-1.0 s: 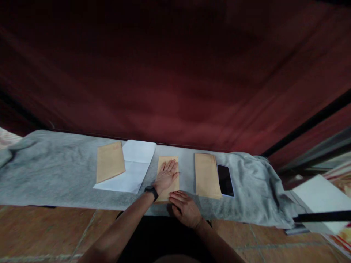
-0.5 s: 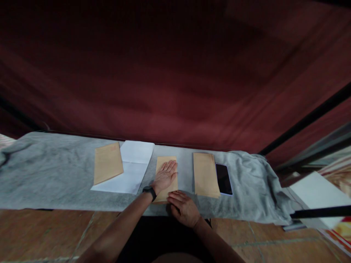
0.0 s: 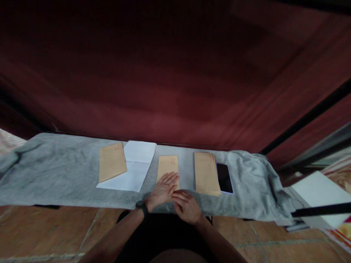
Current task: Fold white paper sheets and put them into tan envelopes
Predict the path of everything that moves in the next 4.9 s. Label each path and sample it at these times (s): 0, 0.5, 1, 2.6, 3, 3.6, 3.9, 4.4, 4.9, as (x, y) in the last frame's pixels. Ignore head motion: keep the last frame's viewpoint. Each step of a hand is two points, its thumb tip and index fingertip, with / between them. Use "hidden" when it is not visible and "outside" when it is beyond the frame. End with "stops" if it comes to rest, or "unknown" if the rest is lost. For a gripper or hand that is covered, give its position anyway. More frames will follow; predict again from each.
tan envelope: (168, 174) (168, 176) (168, 177) (181, 170) (180, 176) (178, 178) (178, 174) (177, 176) (175, 178)
left hand: (175, 187)/(179, 178) (167, 202)/(173, 193) (162, 197)/(168, 190) (174, 189)/(170, 180) (171, 190)/(169, 182) (165, 193)/(166, 188) (166, 191)/(165, 189) (164, 193)/(164, 189) (167, 207)/(176, 196)
right hand: (175, 204)/(169, 201) (175, 201)/(170, 199) (176, 197)/(171, 193) (178, 186)/(171, 188) (174, 189)/(170, 192) (170, 200)/(165, 204) (172, 195)/(168, 201) (182, 182)/(178, 181) (171, 177)/(168, 170)

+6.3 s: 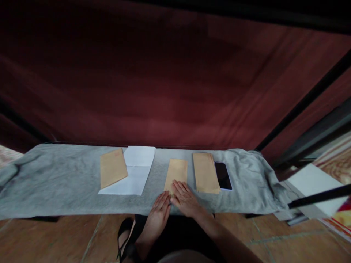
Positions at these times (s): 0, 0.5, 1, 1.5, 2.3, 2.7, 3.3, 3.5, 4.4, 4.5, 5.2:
tan envelope: (176, 178) (176, 178) (181, 170) (206, 171) stops
white paper sheet: (135, 169) (135, 169) (135, 169) (135, 169) (135, 168) (134, 169) (154, 185) (155, 187) (162, 182) (162, 182) (166, 178)
left hand: (169, 208)/(172, 196) (169, 190)/(168, 186) (174, 186)/(170, 186) (201, 180)/(197, 180) (151, 185)/(151, 177) (132, 193)/(136, 183) (165, 210)/(174, 198) (169, 213)/(174, 203) (136, 215)/(149, 197) (136, 213)/(149, 197) (144, 212)/(156, 195)
right hand: (172, 200)/(170, 186) (176, 221)/(173, 201) (197, 207)/(190, 198) (204, 212)/(198, 210) (192, 208)/(185, 206) (186, 206)/(178, 205) (182, 196)/(177, 184) (181, 196)/(172, 185) (185, 194)/(173, 184) (185, 194)/(173, 186) (161, 194)/(161, 183)

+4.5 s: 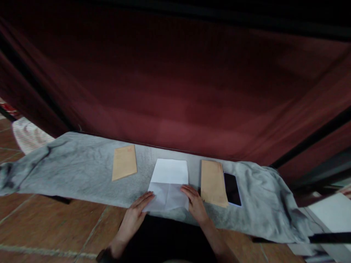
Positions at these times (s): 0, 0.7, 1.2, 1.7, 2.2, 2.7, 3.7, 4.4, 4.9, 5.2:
left hand: (142, 211)/(155, 197) (148, 211)/(161, 196) (177, 196)/(175, 184) (167, 185)/(162, 177) (175, 179)/(176, 169) (177, 178)/(176, 168) (177, 178)/(176, 169) (165, 210)/(168, 194) (154, 209)/(161, 205) (152, 190)/(151, 190)
right hand: (191, 201)/(179, 190) (167, 196)/(168, 185) (171, 196)/(172, 184) (184, 188)/(187, 178) (179, 179)/(179, 172) (183, 164)/(186, 159) (180, 185)/(183, 176) (180, 211)/(182, 196) (193, 217)/(183, 203) (192, 194)/(189, 191)

